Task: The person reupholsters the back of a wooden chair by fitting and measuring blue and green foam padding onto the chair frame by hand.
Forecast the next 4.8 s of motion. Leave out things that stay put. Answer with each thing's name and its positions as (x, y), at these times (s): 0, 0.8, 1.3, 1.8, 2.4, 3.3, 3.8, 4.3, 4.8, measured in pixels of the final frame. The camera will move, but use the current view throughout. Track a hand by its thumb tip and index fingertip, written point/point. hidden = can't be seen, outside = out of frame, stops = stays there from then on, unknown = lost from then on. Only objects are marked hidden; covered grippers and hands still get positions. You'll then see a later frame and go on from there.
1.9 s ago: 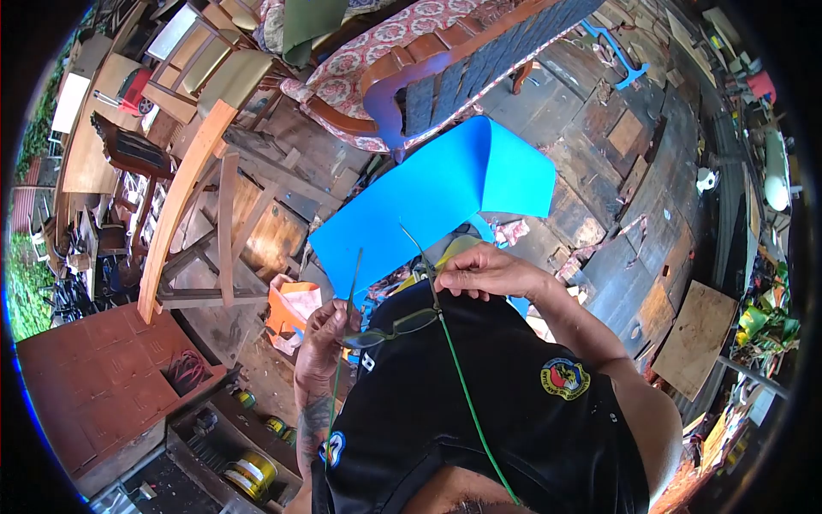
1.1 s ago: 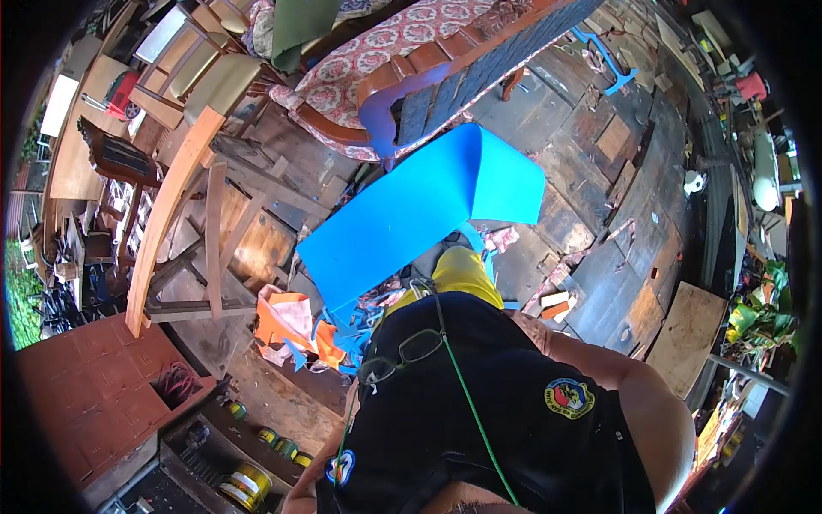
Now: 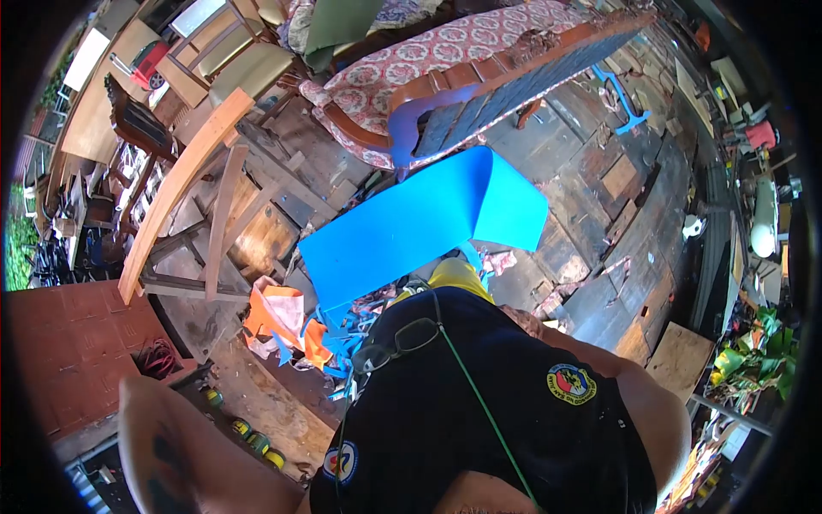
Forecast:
green foam sheet: (339, 24) (339, 24) (339, 24) (339, 24) (339, 24) (339, 24) (339, 24) (339, 24) outside
left hand: (291, 393)/(284, 377) (288, 368)/(280, 344) (269, 380)/(261, 351) (220, 389)/(210, 353) (109, 285)/(104, 246) (125, 104)/(121, 93) (219, 102)/(200, 103) (223, 100)/(204, 104) (225, 89)/(207, 94)
right hand: (500, 329)/(488, 309) (503, 328)/(491, 307) (510, 329)/(495, 307) (517, 328)/(497, 305) outside unknown

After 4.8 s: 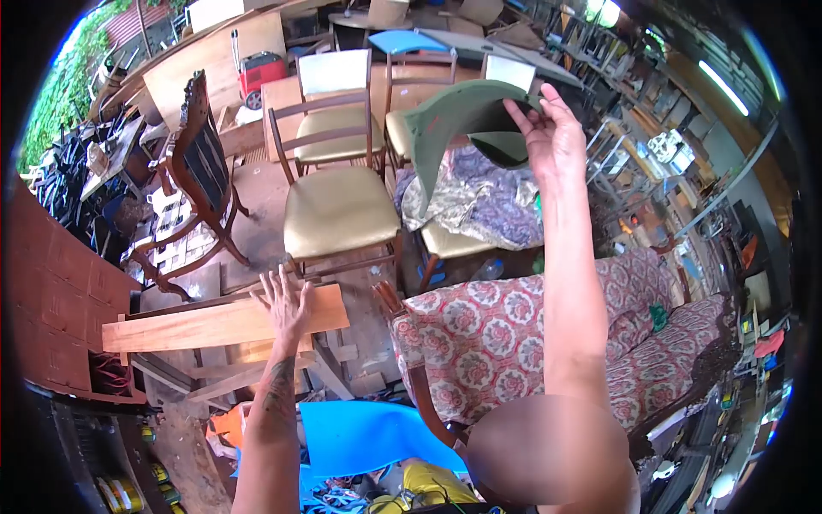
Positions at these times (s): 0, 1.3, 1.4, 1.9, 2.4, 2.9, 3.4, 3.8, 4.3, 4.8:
green foam sheet: (469, 113) (424, 257) (426, 262) (444, 267) (462, 257) (413, 50) outside (71, 155) (99, 345) (127, 373)
left hand: (311, 284)/(285, 265) (355, 383)/(357, 374) (377, 390)/(379, 385) (405, 378)/(407, 366) (411, 327)/(411, 313) outside unknown
right hand: (542, 104)/(541, 91) (451, 368)/(445, 362) (461, 368)/(466, 355) (464, 380)/(471, 367) (485, 367)/(487, 356) (452, 329)/(435, 318) (463, 239)/(563, 207) (74, 250)/(115, 181) unknown

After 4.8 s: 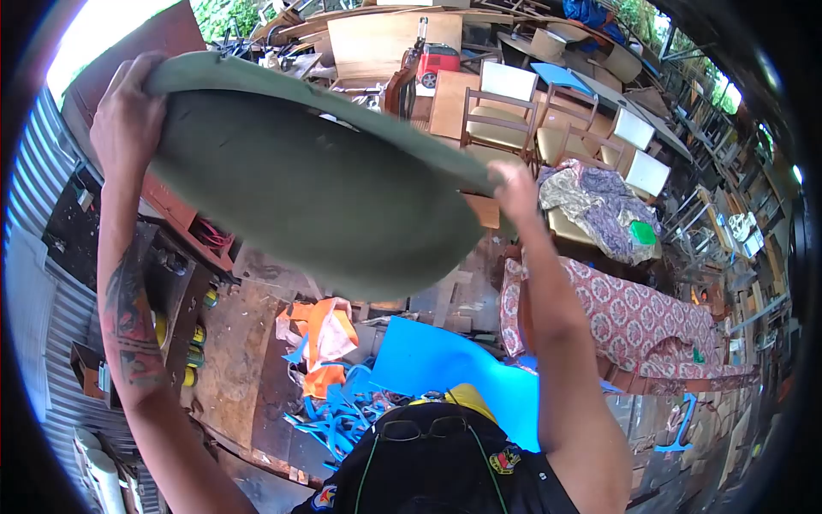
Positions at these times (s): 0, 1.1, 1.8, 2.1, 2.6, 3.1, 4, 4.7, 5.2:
green foam sheet: (321, 180) (346, 171) (296, 253) (282, 220) (234, 212) (203, 223) (287, 175) (302, 173) (304, 169)
left hand: (155, 81)/(158, 52) (87, 258)/(68, 245) (170, 180)/(181, 175) (122, 120)/(136, 104) outside unknown
right hand: (503, 184)/(490, 167) (520, 94)/(508, 84) (435, 109)/(431, 105) (440, 155)/(429, 148) (406, 206)/(383, 194) (359, 235)/(352, 196) (488, 75)/(479, 51) (512, 59)/(501, 35) (488, 59)/(476, 41)

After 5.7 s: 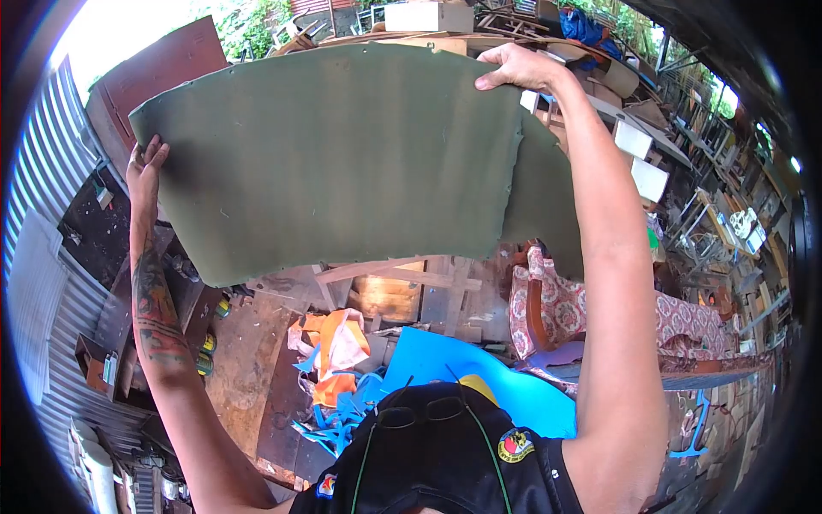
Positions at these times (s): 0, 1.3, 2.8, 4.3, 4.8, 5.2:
green foam sheet: (347, 161) (346, 250) (513, 454) (579, 424) (595, 399) (591, 409)
left hand: (162, 144)/(147, 137) (234, 183)/(231, 180) (446, 474)/(461, 442) (602, 355)/(599, 336) (675, 275)/(667, 245) (687, 326)/(685, 291)
right hand: (477, 89)/(472, 78) (432, 293)/(433, 273) (566, 431)/(558, 429) (612, 454)/(604, 450) (586, 447)/(586, 432) (570, 432)/(562, 412)

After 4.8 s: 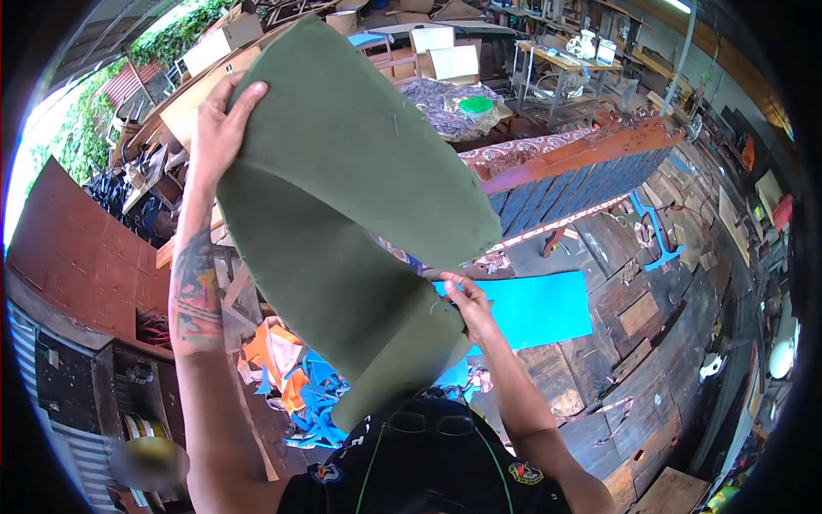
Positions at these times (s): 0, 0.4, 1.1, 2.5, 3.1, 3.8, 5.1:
green foam sheet: (347, 218) (354, 230) (478, 264) (671, 191) (684, 176) (682, 160) (662, 167)
left hand: (262, 86)/(262, 78) (293, 98)/(286, 84) (453, 161)/(447, 142) (652, 116)/(641, 108) (690, 97)/(688, 90) (692, 134)/(688, 126) (674, 145)/(678, 143)
right hand: (444, 283)/(444, 271) (401, 274)/(400, 266) (454, 344)/(434, 334) (681, 222)/(671, 223) (677, 193)/(664, 195) (677, 197)/(672, 197) (645, 182)/(647, 190)

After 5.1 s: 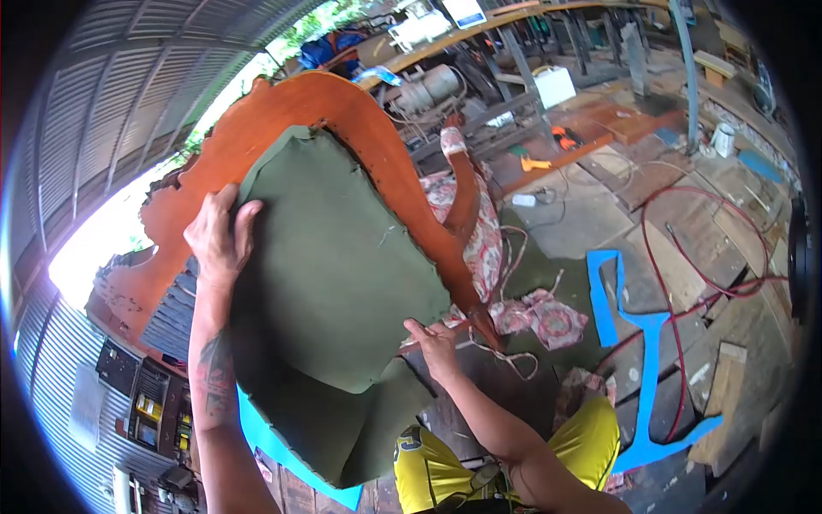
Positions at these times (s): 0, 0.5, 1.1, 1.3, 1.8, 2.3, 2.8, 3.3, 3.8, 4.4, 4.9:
green foam sheet: (334, 289) (334, 288) (334, 284) (334, 286) (338, 288) (339, 286) (335, 286) (330, 292) (329, 294) (318, 305) (356, 391)
left hand: (258, 199)/(234, 185) (280, 186)/(260, 167) (251, 189)/(294, 157) (254, 178)/(296, 150) (251, 177)/(296, 150) (250, 177)/(297, 149) (257, 178)/(294, 147) (259, 181)/(293, 148) (274, 178)/(294, 149) (292, 189)/(296, 148) (348, 348)/(346, 340)
right hand: (407, 320)/(426, 342) (410, 322)/(424, 339) (400, 335)/(400, 334) (386, 354)/(388, 345) (411, 327)/(413, 343) (436, 308)/(439, 307) (439, 295)/(457, 285) (443, 293)/(437, 258) (442, 295)/(438, 256) (430, 199)/(433, 199) (431, 206)/(429, 214)

